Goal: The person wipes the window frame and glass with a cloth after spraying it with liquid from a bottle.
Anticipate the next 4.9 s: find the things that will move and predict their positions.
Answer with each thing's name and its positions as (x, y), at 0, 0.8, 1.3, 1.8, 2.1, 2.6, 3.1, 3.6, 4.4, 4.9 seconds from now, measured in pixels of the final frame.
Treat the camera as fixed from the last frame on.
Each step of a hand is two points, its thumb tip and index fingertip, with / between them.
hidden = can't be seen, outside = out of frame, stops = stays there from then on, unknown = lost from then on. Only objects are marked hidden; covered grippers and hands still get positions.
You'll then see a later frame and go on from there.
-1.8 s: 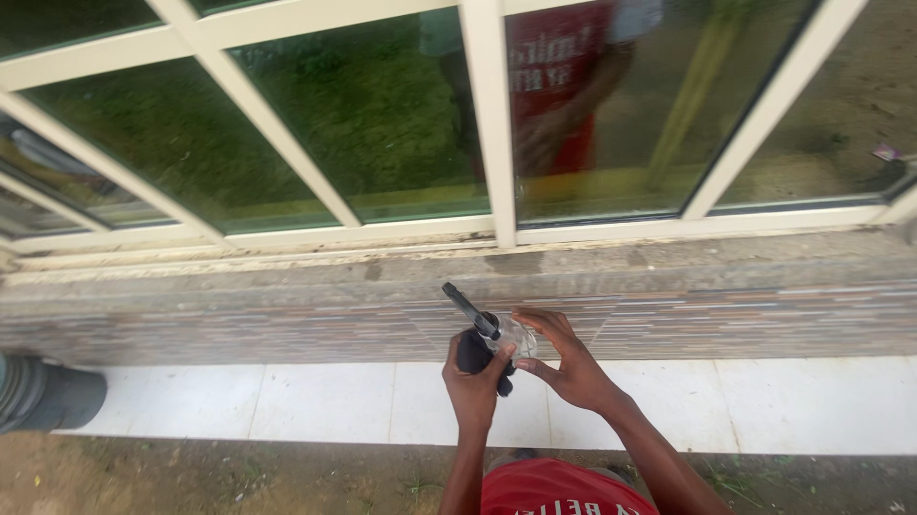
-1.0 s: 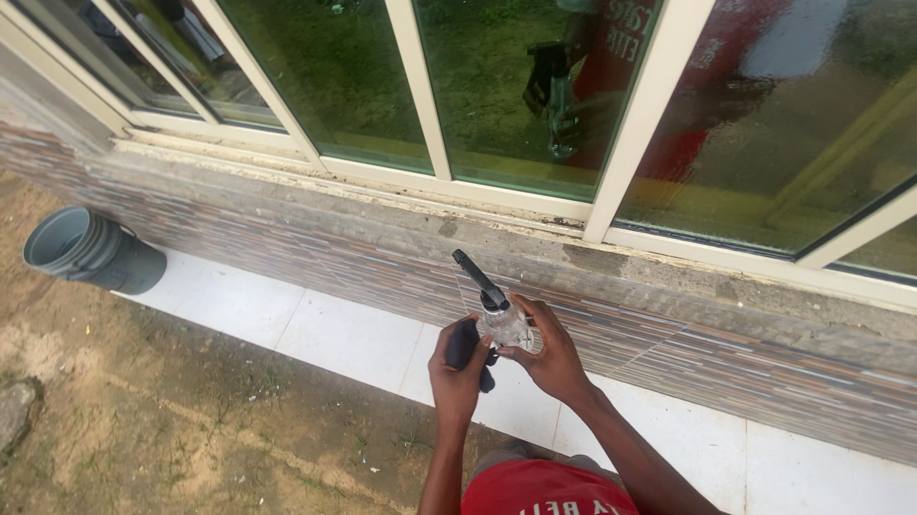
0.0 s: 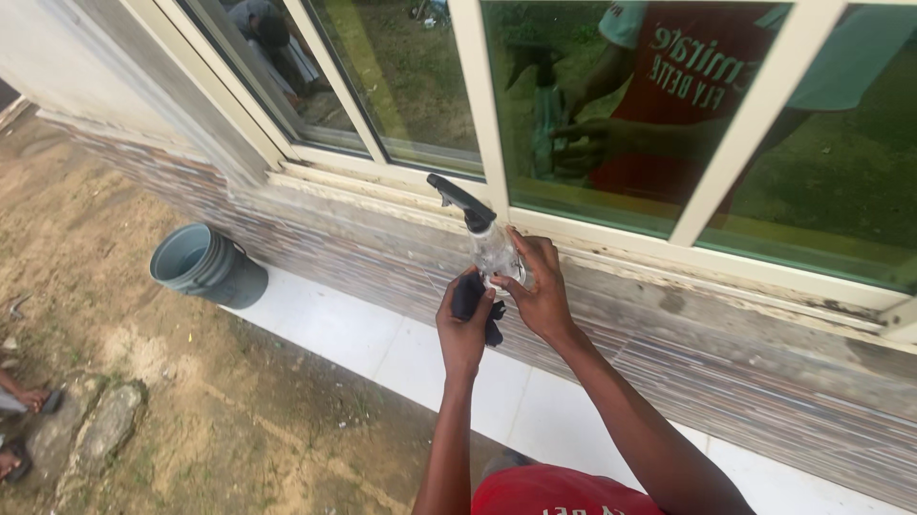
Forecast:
clear spray bottle with black trigger: (490, 243) (441, 174) (433, 205) stops
dark navy cloth: (473, 302) (431, 237) (441, 271) (551, 358) (664, 477) outside outside outside outside outside
left hand: (492, 292)/(479, 269) (446, 229)/(435, 207) (443, 259)/(451, 243) (533, 350)/(545, 322) (642, 436)/(655, 400) outside outside outside outside outside
right hand: (494, 285)/(509, 231) (452, 224)/(465, 183) (452, 286)/(458, 257) (565, 371)/(571, 361) (694, 475)/(690, 462) outside outside outside outside unknown

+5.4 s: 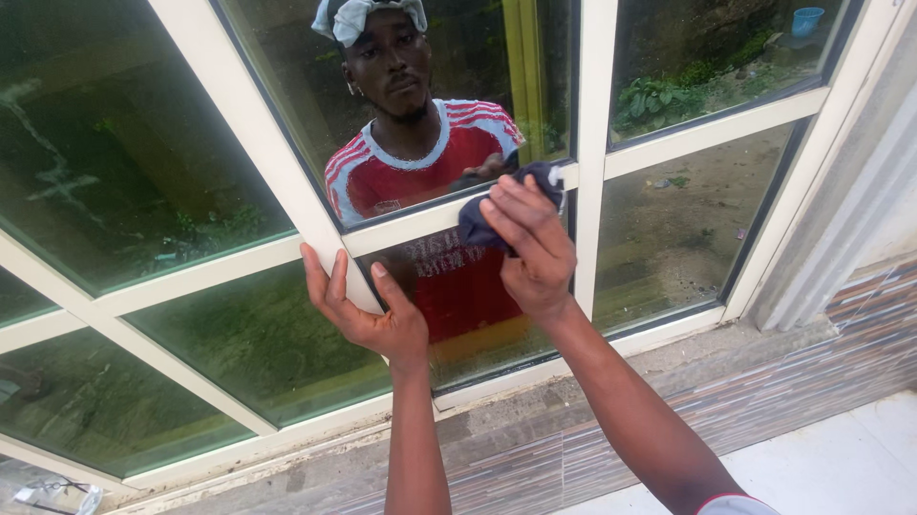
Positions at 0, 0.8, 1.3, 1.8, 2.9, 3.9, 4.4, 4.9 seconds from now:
dark navy cloth: (499, 212) (529, 212) (429, 230) (528, 198) (424, 222) (360, 250) (342, 278) (345, 282)
left hand: (373, 267)/(340, 253) (363, 277)/(316, 262) (350, 275)/(304, 260) (344, 278)/(299, 262) (346, 278)/(299, 263) (327, 279)/(300, 249) (329, 289)/(316, 270) (325, 291)/(320, 282)
right hand: (520, 227)/(495, 203) (545, 222)/(518, 201) (449, 242)/(422, 213) (534, 204)/(523, 172) (439, 233)/(409, 208) (377, 259)/(344, 234) (343, 282)/(321, 256) (354, 288)/(319, 265)

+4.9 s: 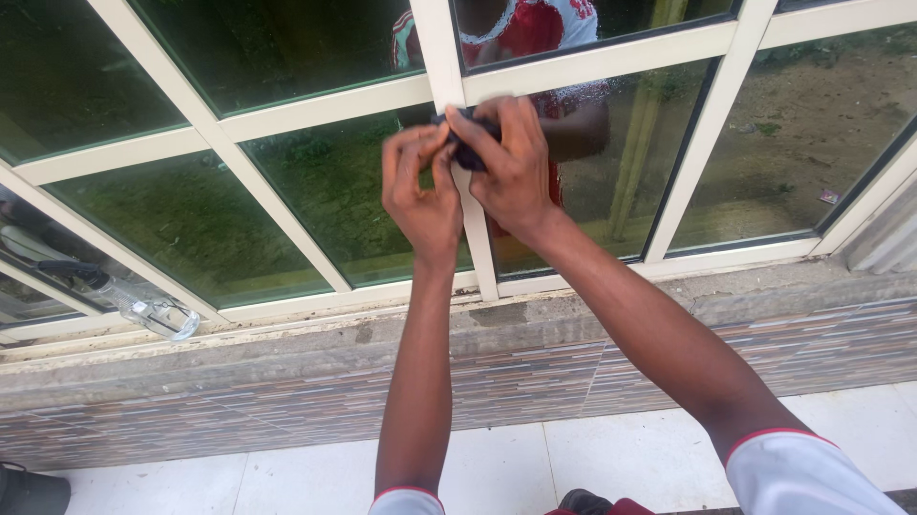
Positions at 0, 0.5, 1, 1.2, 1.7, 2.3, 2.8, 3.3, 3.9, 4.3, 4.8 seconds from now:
dark navy cloth: (468, 137) (467, 167) (466, 131) (468, 138) (476, 187) (483, 216) (470, 161) (481, 226) (479, 207) (480, 233) (480, 224)
left hand: (444, 146)/(445, 132) (448, 176)/(448, 164) (441, 134)/(441, 119) (441, 135)/(441, 122) (450, 185)/(456, 173) (462, 214)/(464, 208) (445, 158)/(449, 148) (461, 224)/(464, 222) (457, 206)/(459, 204) (462, 232)/(466, 227) (459, 222)/(462, 219)
right hand: (472, 149)/(452, 109) (466, 166)/(453, 134) (475, 138)/(461, 96) (467, 145)/(458, 101) (485, 198)/(468, 161) (494, 226)/(476, 190) (481, 168)/(462, 133) (492, 236)/(475, 206) (488, 216)/(471, 185) (488, 237)/(473, 213) (491, 230)/(473, 203)

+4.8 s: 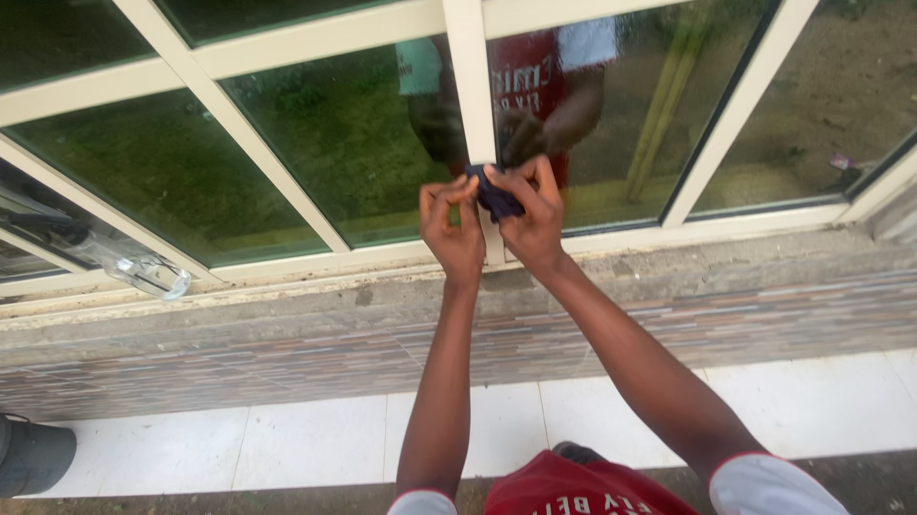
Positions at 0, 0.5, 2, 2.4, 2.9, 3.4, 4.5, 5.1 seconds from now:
dark navy cloth: (494, 193) (500, 212) (494, 240) (491, 218) (492, 249) (493, 226) (494, 261) (489, 218)
left hand: (472, 190)/(475, 186) (475, 209)/(480, 199) (477, 238)/(480, 236) (473, 221)/(475, 218) (473, 250)/(474, 248) (474, 226)/(475, 225) (476, 265)/(476, 260) (468, 221)/(470, 220)
right hand: (505, 200)/(489, 169) (509, 218)/(493, 189) (503, 249)/(490, 221) (500, 225)/(486, 199) (499, 257)/(488, 234) (501, 229)/(489, 207) (491, 259)/(496, 249) (499, 225)/(486, 198)

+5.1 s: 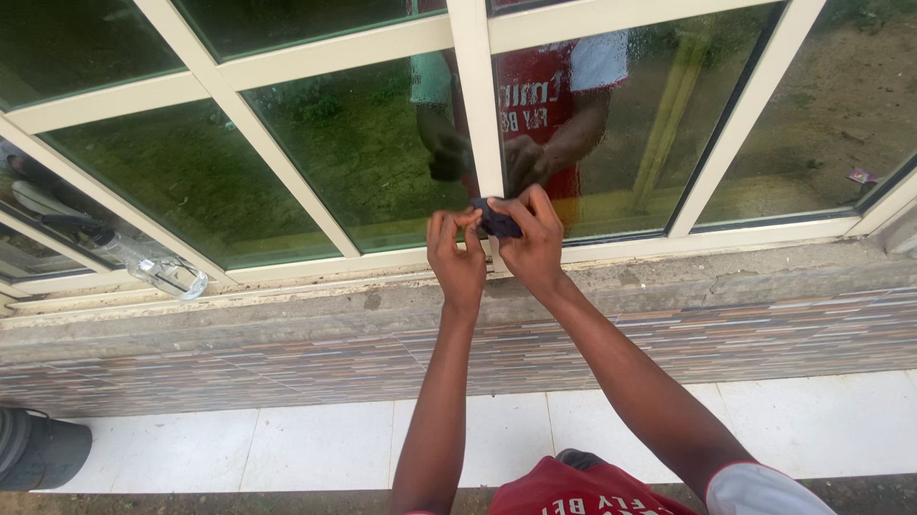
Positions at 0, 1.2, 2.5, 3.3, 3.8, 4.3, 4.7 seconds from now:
dark navy cloth: (496, 219) (499, 193) (617, 22) (653, 14) outside (812, 106) (843, 58)
left hand: (475, 222)/(477, 221) (475, 197)/(478, 192) (596, 61)/(587, 37) (629, 63)/(620, 42) (785, 27)/outside (771, 98)/(800, 64) (801, 51)/(831, 17)
right hand: (506, 226)/(493, 199) (512, 206)/(492, 167) (620, 28)/(599, 9) (643, 48)/(641, 10) (788, 15)/outside (802, 113)/(833, 51) (812, 60)/(865, 13)

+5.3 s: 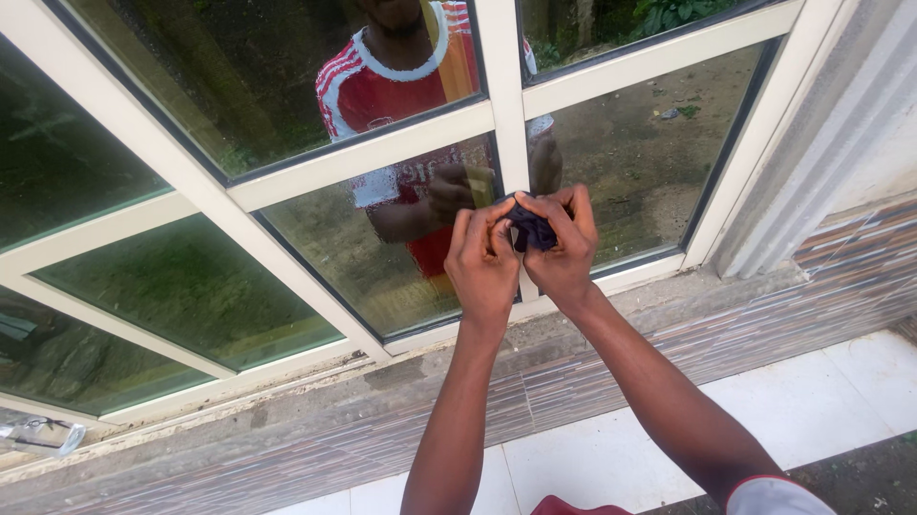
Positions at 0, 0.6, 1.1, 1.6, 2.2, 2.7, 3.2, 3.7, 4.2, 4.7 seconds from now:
dark navy cloth: (530, 226) (537, 235) (536, 210) (536, 261) (535, 238) (536, 281) (539, 283) (540, 288) (543, 302) (545, 285)
left hand: (501, 220)/(507, 204) (506, 233)/(511, 217) (505, 209)/(511, 189) (509, 256)/(514, 241) (505, 239)/(511, 222) (509, 278)/(513, 267) (510, 285)/(514, 276) (513, 288)/(519, 279) (514, 306)/(520, 300) (517, 288)/(525, 277)
right hand: (529, 226)/(522, 195) (536, 232)/(527, 205) (535, 212)/(527, 180) (533, 259)/(527, 236) (534, 237)/(526, 212) (526, 274)/(527, 258) (535, 282)/(530, 259) (535, 285)/(530, 265) (544, 306)/(534, 282) (538, 282)/(536, 263)

